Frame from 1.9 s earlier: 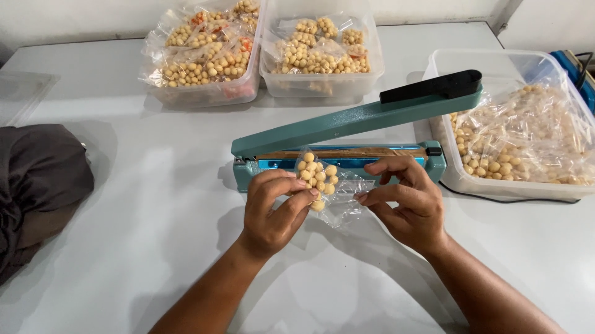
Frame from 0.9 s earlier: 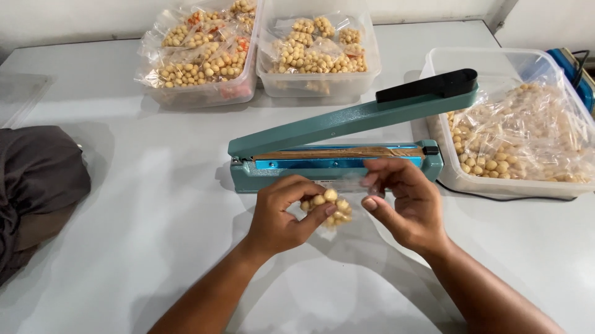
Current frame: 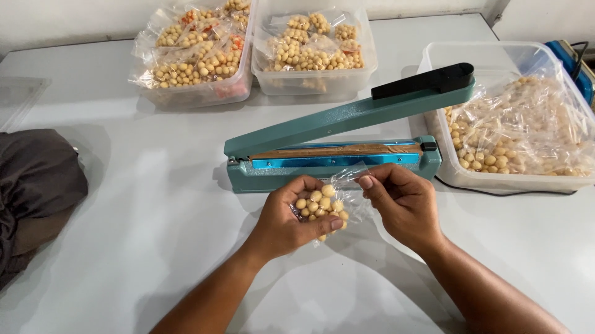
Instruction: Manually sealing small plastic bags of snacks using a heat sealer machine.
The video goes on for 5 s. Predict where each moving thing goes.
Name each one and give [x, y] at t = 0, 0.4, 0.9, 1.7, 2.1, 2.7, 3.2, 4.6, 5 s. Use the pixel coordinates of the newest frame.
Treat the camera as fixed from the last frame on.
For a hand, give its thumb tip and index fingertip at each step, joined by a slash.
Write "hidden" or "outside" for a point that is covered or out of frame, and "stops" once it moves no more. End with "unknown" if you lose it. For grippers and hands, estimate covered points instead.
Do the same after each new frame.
small clear bag of round snacks: [324, 204] [322, 200] [320, 201] [319, 192] [327, 198] [332, 201] [331, 208] stops
left hand: [339, 224]/[327, 196] [335, 220]/[325, 194] [330, 218]/[323, 194] [333, 211]/[312, 189] [319, 186]/[320, 183] [321, 190]/[321, 190] [334, 198]/[331, 195] [326, 193]/[326, 190] [327, 192]/[329, 190]
right hand: [366, 178]/[361, 183] [367, 178]/[361, 184] [368, 177]/[362, 181] [347, 193]/[349, 192] [344, 196]/[346, 193] [346, 196]/[348, 192] [335, 201]/[336, 201] [350, 189]/[345, 190] [345, 193]/[346, 196]

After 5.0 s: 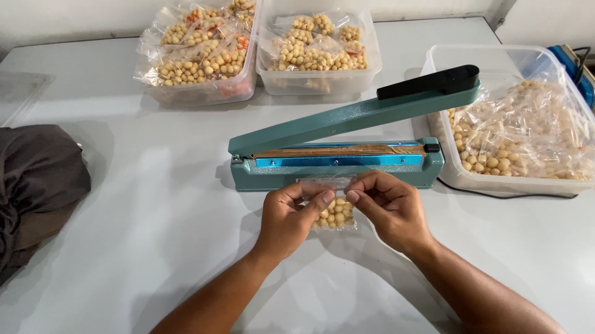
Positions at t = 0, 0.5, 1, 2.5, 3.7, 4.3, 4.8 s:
small clear bag of round snacks: [333, 209] [337, 199] [338, 196] [337, 189] hidden hidden hidden
left hand: [331, 191]/[333, 189] [321, 182]/[320, 185] [327, 195]/[317, 169] [315, 176]/[310, 173] [324, 5]/outside [399, 229]/[406, 213] [388, 210]/[381, 181]
right hand: [349, 192]/[350, 196] [358, 182]/[359, 190] [357, 184]/[357, 190] [343, 199]/[345, 176] [437, 175]/[434, 157] [531, 81]/[530, 71] [542, 74]/[547, 62]

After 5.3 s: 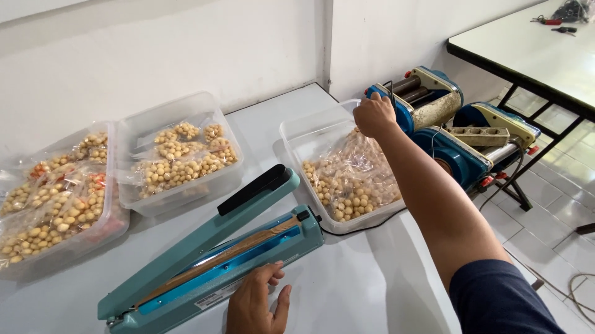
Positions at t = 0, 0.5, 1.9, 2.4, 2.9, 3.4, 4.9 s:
small clear bag of round snacks: [357, 137] [348, 124] [245, 324] [251, 306] [252, 305] [250, 303] [255, 306]
left hand: [295, 290]/[280, 265] [297, 292]/[282, 266] [240, 319]/[238, 309] outside/[240, 304] [256, 333]/[232, 302] [251, 330]/[233, 307] [234, 313]/[240, 306]
right hand: [362, 121]/[363, 121] [356, 102]/[348, 104] [269, 296]/[267, 290] [267, 305]/[268, 290] outside/[258, 301] [264, 321]/[268, 301] [270, 289]/[267, 286]

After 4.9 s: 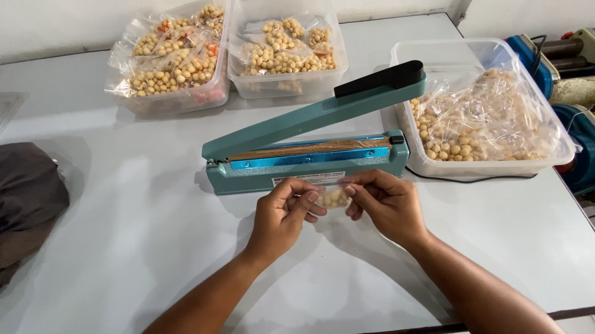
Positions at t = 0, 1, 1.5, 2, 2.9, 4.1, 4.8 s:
small clear bag of round snacks: [332, 197] [326, 194] [329, 202] [324, 197] [321, 198] [324, 192] [319, 186]
left hand: [314, 193]/[318, 192] [328, 204]/[321, 192] [326, 201]/[322, 196] [308, 184]/[319, 185] [305, 187]/[312, 187] [300, 177]/[303, 177] [300, 178]/[305, 185]
right hand: [350, 188]/[346, 185] [340, 202]/[340, 190] [336, 202]/[335, 194] [342, 193]/[340, 189] [345, 187]/[340, 186] [345, 167]/[341, 176] [340, 182]/[335, 176]

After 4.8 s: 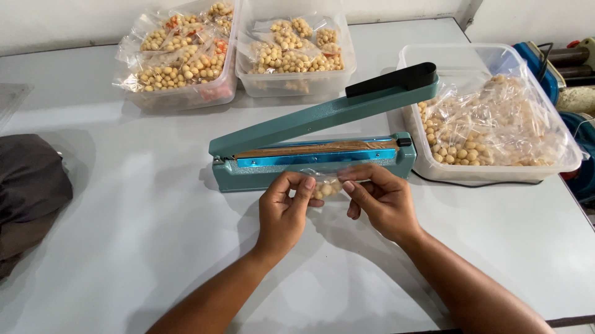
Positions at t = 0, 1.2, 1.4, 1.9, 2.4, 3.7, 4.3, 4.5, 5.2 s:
small clear bag of round snacks: [326, 186] [332, 191] [329, 193] [328, 188] [329, 186] [312, 176] [307, 185] [309, 184] [312, 182]
left hand: [308, 178]/[312, 185] [322, 186]/[318, 183] [317, 187]/[315, 184] [313, 186]/[313, 188] [314, 182]/[317, 182] [291, 149]/[290, 166] [309, 212]/[300, 172] [313, 204]/[306, 187] [317, 202]/[309, 193]
right hand: [348, 183]/[342, 177] [345, 184]/[342, 180] [347, 186]/[345, 180] [348, 185]/[344, 182] [348, 181]/[341, 179] [334, 155]/[330, 168] [330, 156]/[327, 170] [329, 158]/[326, 170] [338, 148]/[347, 140]

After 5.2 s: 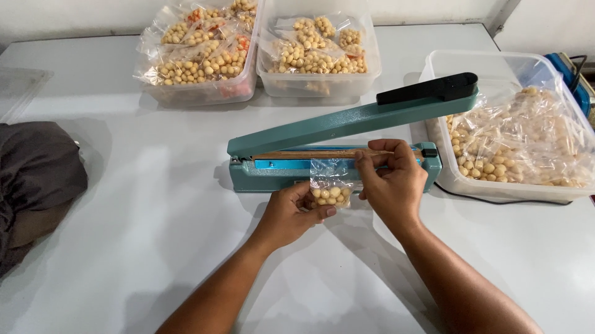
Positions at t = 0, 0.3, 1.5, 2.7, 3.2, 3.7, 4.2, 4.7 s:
small clear bag of round snacks: [331, 188] [326, 182] [314, 173] stops
teal heat sealer with black-handled lever: [351, 122] [351, 122] [351, 122] [351, 122] [351, 122] [343, 134] [340, 141] [339, 145]
left hand: [335, 209]/[327, 199] [332, 200]/[324, 197] [316, 174]/[313, 185] [320, 184]/[311, 192] [317, 186]/[313, 190] stops
right hand: [362, 155]/[371, 148] [377, 157]/[381, 149] [325, 200]/[335, 187] [342, 189]/[346, 174] [371, 128]/[398, 61] [376, 147]/[393, 83] [374, 158]/[391, 101] [374, 163]/[392, 110]

